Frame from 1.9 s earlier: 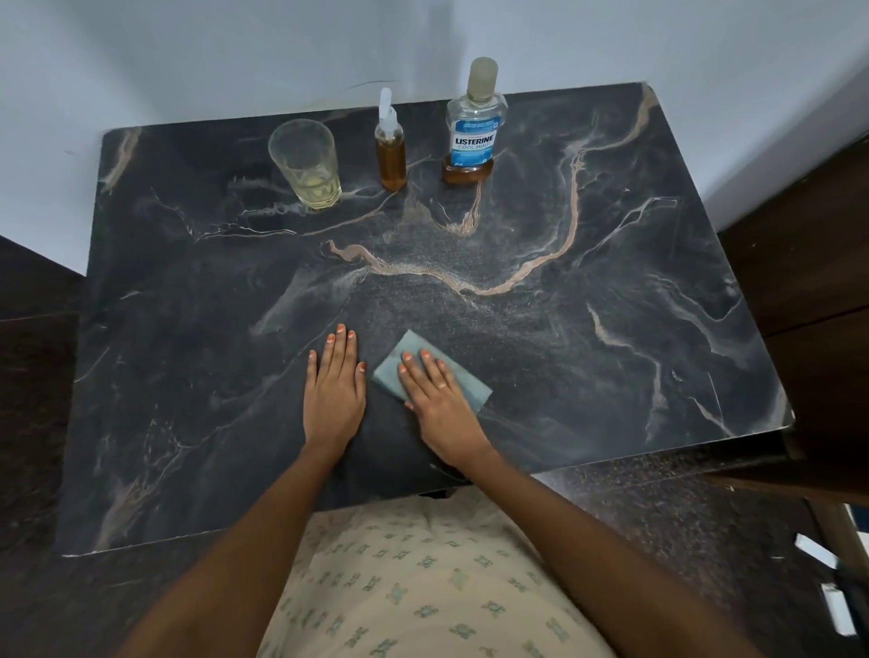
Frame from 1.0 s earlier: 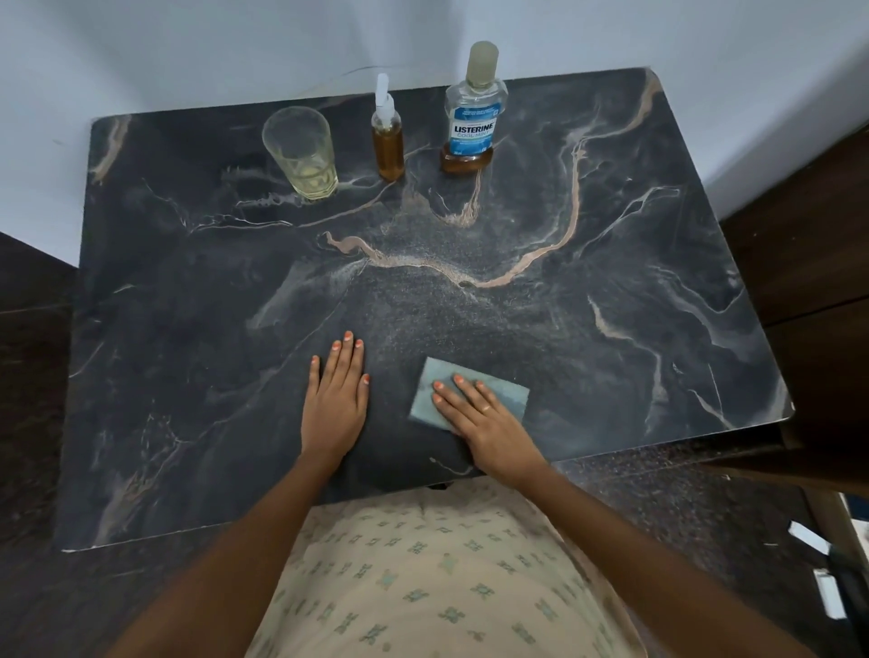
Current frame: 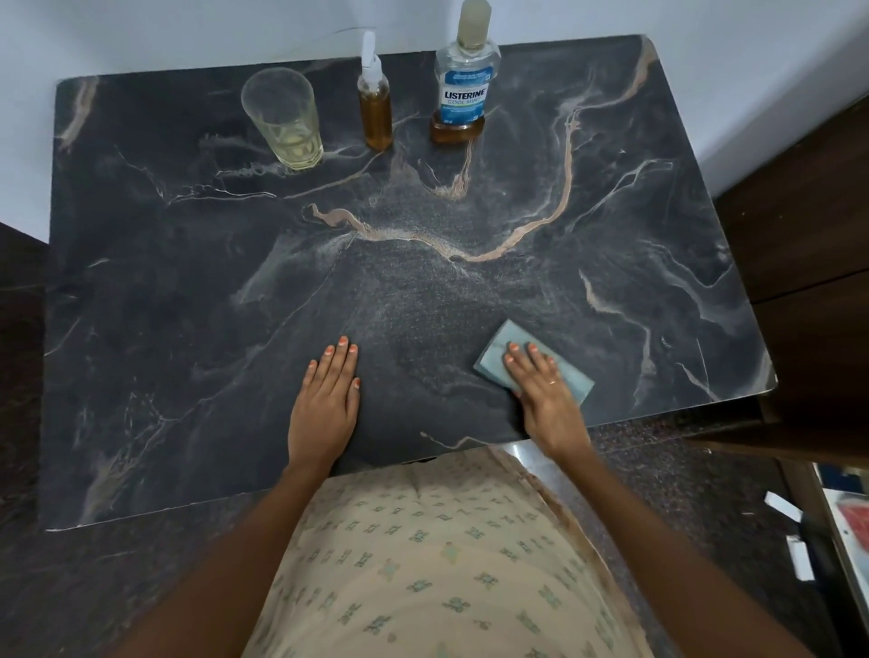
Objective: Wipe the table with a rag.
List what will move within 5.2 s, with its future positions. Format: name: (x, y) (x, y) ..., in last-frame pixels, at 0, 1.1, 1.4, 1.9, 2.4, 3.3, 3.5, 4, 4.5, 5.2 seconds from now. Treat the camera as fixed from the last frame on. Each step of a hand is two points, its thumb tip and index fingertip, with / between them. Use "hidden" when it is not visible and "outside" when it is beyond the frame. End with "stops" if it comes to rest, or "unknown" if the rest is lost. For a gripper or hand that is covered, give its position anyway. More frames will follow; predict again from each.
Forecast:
folded blue-green rag: (534, 369) (512, 410) (562, 333) (479, 355) (539, 281) (404, 260) (321, 278) (428, 272) (379, 289) (413, 249)
left hand: (356, 380)/(348, 347) (355, 382)/(349, 348) (356, 381)/(348, 348) (356, 383)/(350, 351) (358, 381)/(353, 348) (343, 394)/(347, 361) stops
right hand: (520, 386)/(508, 351) (499, 438)/(478, 403) (538, 343)/(539, 310) (460, 377)/(450, 345) (515, 286)/(520, 255) (379, 276)/(374, 242) (306, 305)/(283, 278) (423, 293)/(396, 278) (367, 313)/(342, 288) (396, 267)/(381, 240)

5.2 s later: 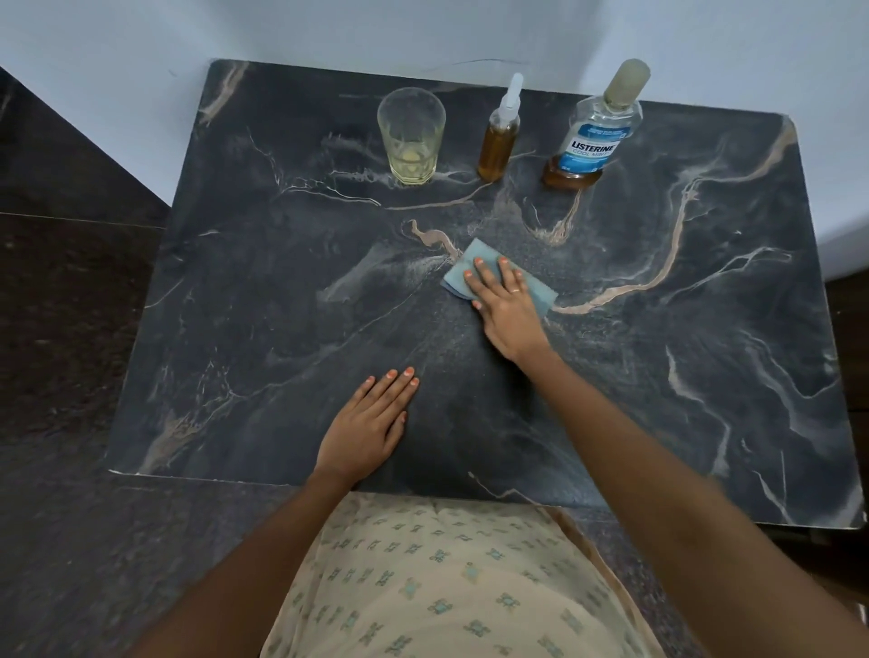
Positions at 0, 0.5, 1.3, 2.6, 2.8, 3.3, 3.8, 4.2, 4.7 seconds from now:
folded blue-green rag: (500, 284) (409, 287) (503, 315) (567, 315) (634, 340) (492, 393) (597, 428) (543, 468) (647, 390)
left hand: (401, 411)/(410, 379) (398, 412)/(407, 382) (412, 388)/(414, 361) (416, 384)/(413, 361) (417, 383)/(414, 360) (411, 392)/(416, 361) stops
right hand: (479, 298)/(469, 268) (399, 308)/(380, 280) (479, 329)/(476, 293) (547, 331)/(541, 298) (611, 344)/(614, 312) (476, 420)/(461, 390) (575, 449)/(566, 413) (525, 491)/(512, 455) (622, 396)/(626, 363)

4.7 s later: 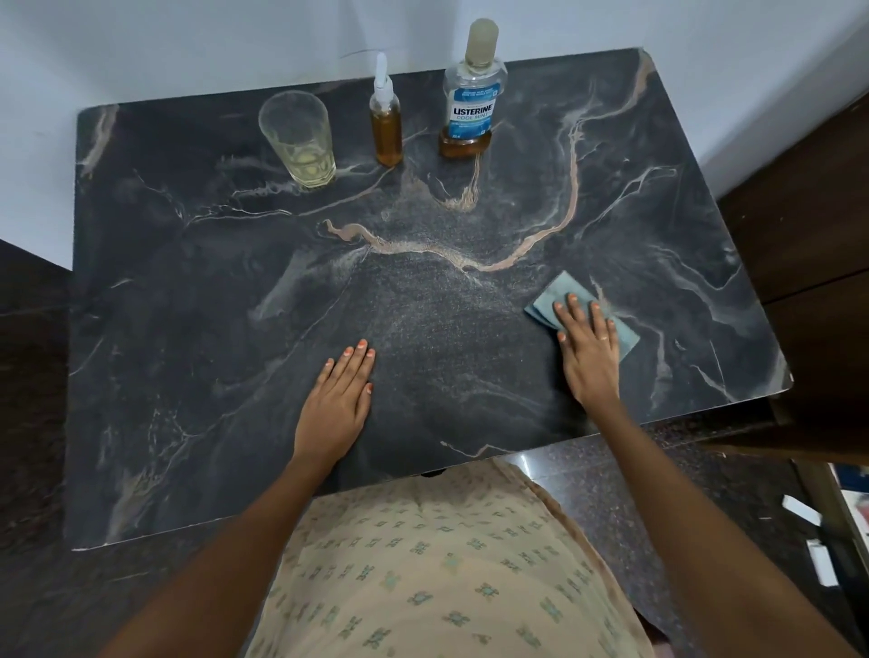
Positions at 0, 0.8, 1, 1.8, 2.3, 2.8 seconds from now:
folded blue-green rag: (582, 319) (499, 317) (488, 300) (425, 326) (349, 281) (234, 183)
left hand: (368, 383)/(366, 349) (367, 384)/(366, 353) (370, 376)/(366, 352) (412, 336)/(399, 332) (326, 288)/(318, 281) (209, 192)/(197, 173)
right hand: (562, 331)/(558, 300) (488, 345)/(474, 317) (466, 305)/(466, 277) (451, 317)/(451, 303) (369, 278)/(370, 262) (269, 203)/(261, 188)

